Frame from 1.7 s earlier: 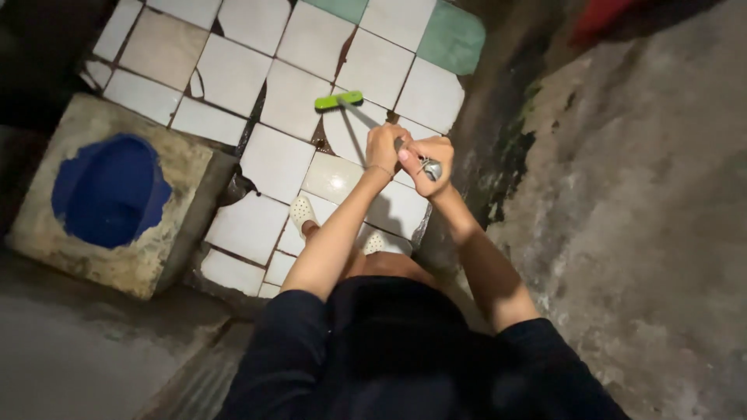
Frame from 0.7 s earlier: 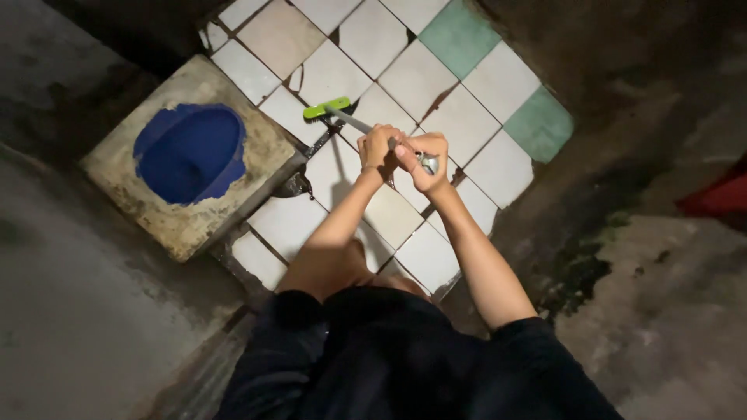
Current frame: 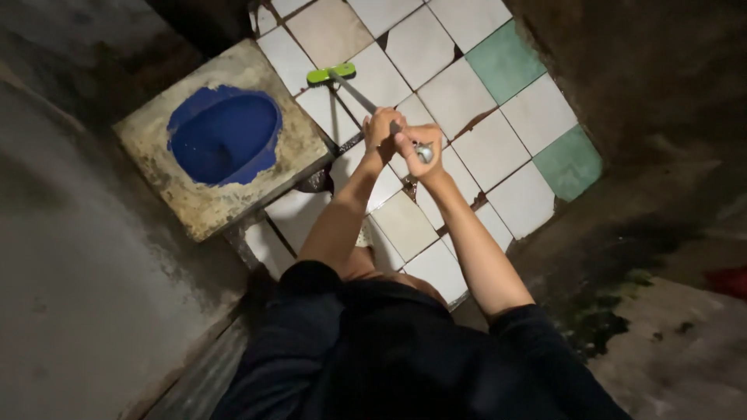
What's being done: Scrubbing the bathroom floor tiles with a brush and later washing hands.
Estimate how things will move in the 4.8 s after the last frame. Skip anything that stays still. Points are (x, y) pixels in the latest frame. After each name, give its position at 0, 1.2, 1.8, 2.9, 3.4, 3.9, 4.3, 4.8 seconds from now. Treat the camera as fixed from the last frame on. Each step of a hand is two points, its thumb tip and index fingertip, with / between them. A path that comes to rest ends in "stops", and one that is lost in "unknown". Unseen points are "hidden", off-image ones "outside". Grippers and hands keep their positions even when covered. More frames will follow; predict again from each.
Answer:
long-handled green scrub brush: (366, 105) (378, 104) (364, 108) (344, 124) (352, 138) (409, 157) (432, 174) (417, 177)
left hand: (404, 117)/(402, 130) (426, 114)/(414, 121) (408, 118)/(399, 133) (393, 129)/(386, 141) (399, 146)/(381, 156) (460, 155)/(451, 150) (488, 143)/(473, 161) (459, 150)/(451, 163)
right hand: (397, 135)/(405, 152) (408, 116)/(411, 133) (388, 142)/(402, 158) (377, 157)/(390, 169) (381, 187)/(399, 192) (511, 142)/(504, 177) (544, 173)/(541, 198) (493, 197)/(494, 209)

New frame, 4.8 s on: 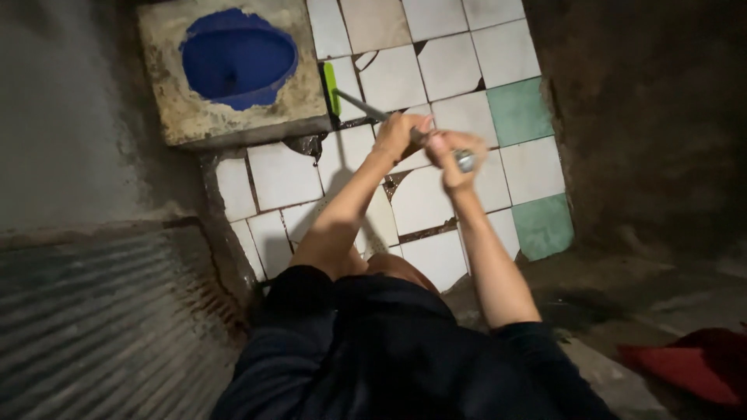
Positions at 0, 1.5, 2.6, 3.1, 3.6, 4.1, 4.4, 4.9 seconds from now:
long-handled green scrub brush: (379, 115) (402, 145) (395, 121) (399, 125) (396, 134) (386, 131) (374, 87) (368, 84)
left hand: (432, 118)/(422, 132) (418, 146)/(410, 138) (405, 111)/(408, 119) (422, 113)/(417, 118) (418, 127)/(415, 127) (405, 129)/(403, 130) (394, 93)/(391, 98) (391, 95)/(389, 97)
right hand: (434, 140)/(434, 160) (449, 153)/(453, 183) (486, 163)/(467, 180) (511, 159)/(506, 192) (484, 158)/(485, 188) (452, 156)/(451, 184) (438, 159)/(438, 180) (423, 112)/(423, 143)

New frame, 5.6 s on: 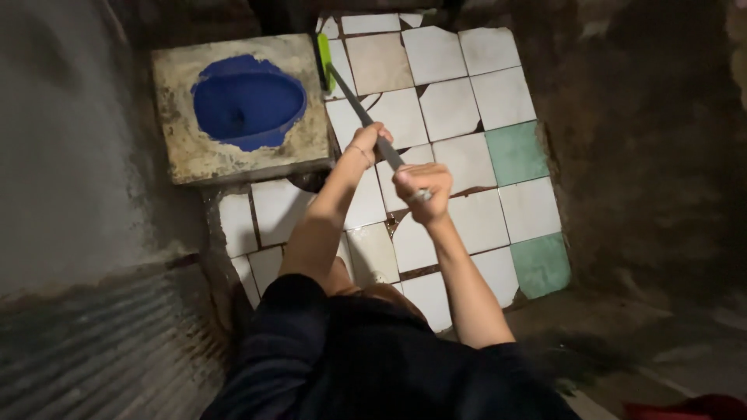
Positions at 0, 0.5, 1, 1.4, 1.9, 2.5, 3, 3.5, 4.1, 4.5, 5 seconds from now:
long-handled green scrub brush: (365, 119) (363, 112) (363, 123) (377, 154) (382, 167) (402, 184) (409, 189) (407, 179) (398, 170) (392, 167) (416, 190)
left hand: (385, 123)/(380, 128) (378, 116)/(376, 123) (382, 131)/(382, 134) (401, 151)/(400, 153) (400, 155)/(400, 159) (414, 165)/(415, 169) (421, 168)/(422, 171) (419, 161)/(419, 165) (413, 163)/(407, 165) (415, 153)/(414, 166) (436, 179)/(420, 190)
right hand: (404, 170)/(409, 199) (396, 168)/(408, 191) (399, 157)/(411, 186) (435, 164)/(442, 193) (439, 199)/(449, 224) (476, 226)/(487, 245) (494, 245)/(501, 264) (487, 233)/(493, 251) (434, 219)/(454, 232) (406, 167)/(416, 190) (450, 208)/(464, 228)

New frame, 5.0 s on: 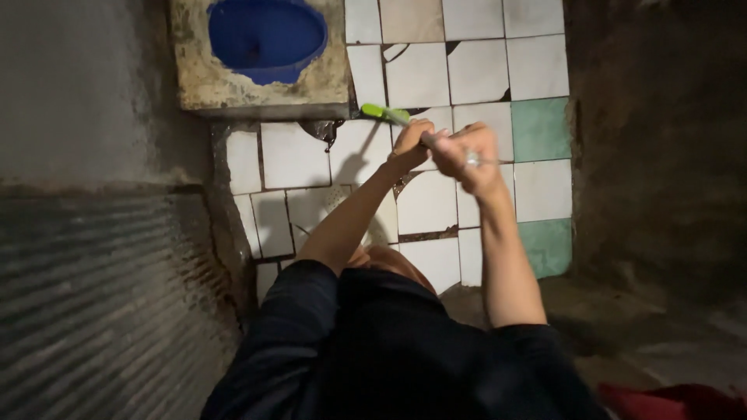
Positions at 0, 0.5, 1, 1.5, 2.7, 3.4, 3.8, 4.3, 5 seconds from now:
long-handled green scrub brush: (420, 133) (413, 156) (341, 138) (280, 124) (256, 104) (230, 97) (245, 82) (238, 78) (253, 72)
left hand: (445, 131)/(426, 141) (436, 154)/(416, 152) (370, 124)/(356, 134) (332, 100)/(334, 97) (303, 94)/(302, 101) (280, 103)/(279, 102) (296, 87)/(293, 93) (284, 83)/(280, 90) (303, 72)/(301, 80)
right hand: (449, 143)/(462, 171) (455, 114)/(454, 153) (345, 136)/(376, 162) (225, 82)/(252, 121) (173, 47)/(213, 85) (146, 34)/(189, 78) outside/(229, 50) outside/(215, 36) outside/(204, 29)

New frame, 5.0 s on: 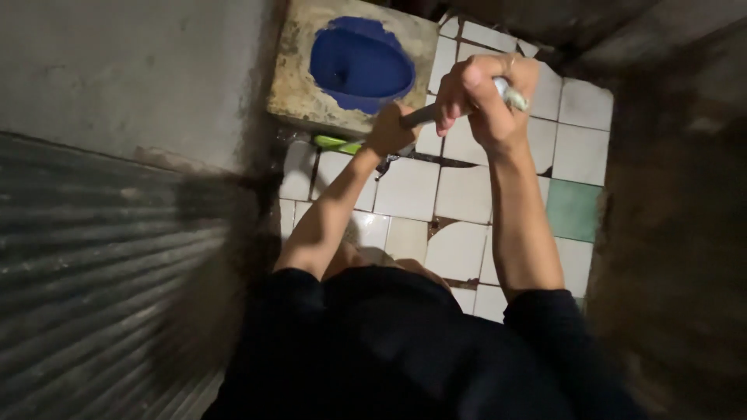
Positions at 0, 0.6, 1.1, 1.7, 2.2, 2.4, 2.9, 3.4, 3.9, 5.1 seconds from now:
long-handled green scrub brush: (411, 119) (397, 109) (397, 98) (399, 95) (401, 118) (400, 116) (414, 137) (401, 151) (395, 152) (377, 143)
left hand: (418, 119)/(413, 124) (394, 115)/(396, 119) (390, 106)/(389, 107) (398, 107)/(394, 110) (391, 124)/(388, 127) (397, 121)/(396, 121) (412, 142)/(408, 145) (414, 154)/(410, 153) (403, 154)/(399, 155) (382, 149)/(374, 155)
right hand: (471, 68)/(464, 105) (464, 44)/(477, 100) (484, 15)/(477, 74) (486, 14)/(479, 70) (423, 63)/(427, 98) (490, 65)/(494, 112) (472, 103)/(477, 143) (444, 130)/(438, 158) (417, 128)/(432, 163) (407, 135)/(415, 153)

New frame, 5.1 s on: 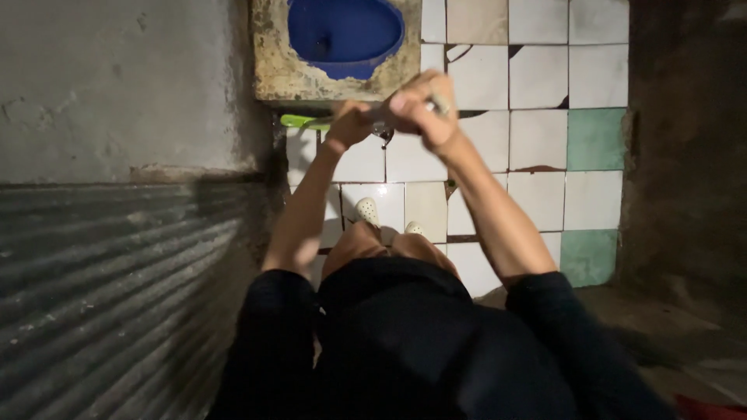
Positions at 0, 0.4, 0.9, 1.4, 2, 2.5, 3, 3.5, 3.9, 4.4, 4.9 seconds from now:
long-handled green scrub brush: (371, 115) (373, 107) (389, 115) (381, 106) (356, 109) (361, 112) (391, 114) (386, 106) (394, 105) (392, 116) (407, 107)
left hand: (378, 119)/(371, 127) (395, 117)/(397, 108) (387, 112)/(387, 115) (390, 103)/(385, 110) (369, 112)/(366, 114) (379, 118)/(378, 109) (404, 104)/(410, 93) (401, 104)/(400, 99) (393, 80)/(386, 89) (422, 105)/(420, 81) (425, 98)/(426, 92)
right hand: (400, 103)/(413, 121) (376, 88)/(374, 108) (385, 97)/(414, 117) (392, 74)/(425, 98) (373, 82)/(380, 105) (378, 90)/(407, 113) (377, 90)/(393, 114) (419, 66)/(456, 93) (397, 73)/(417, 98) (376, 89)/(401, 113) (409, 71)/(420, 97)

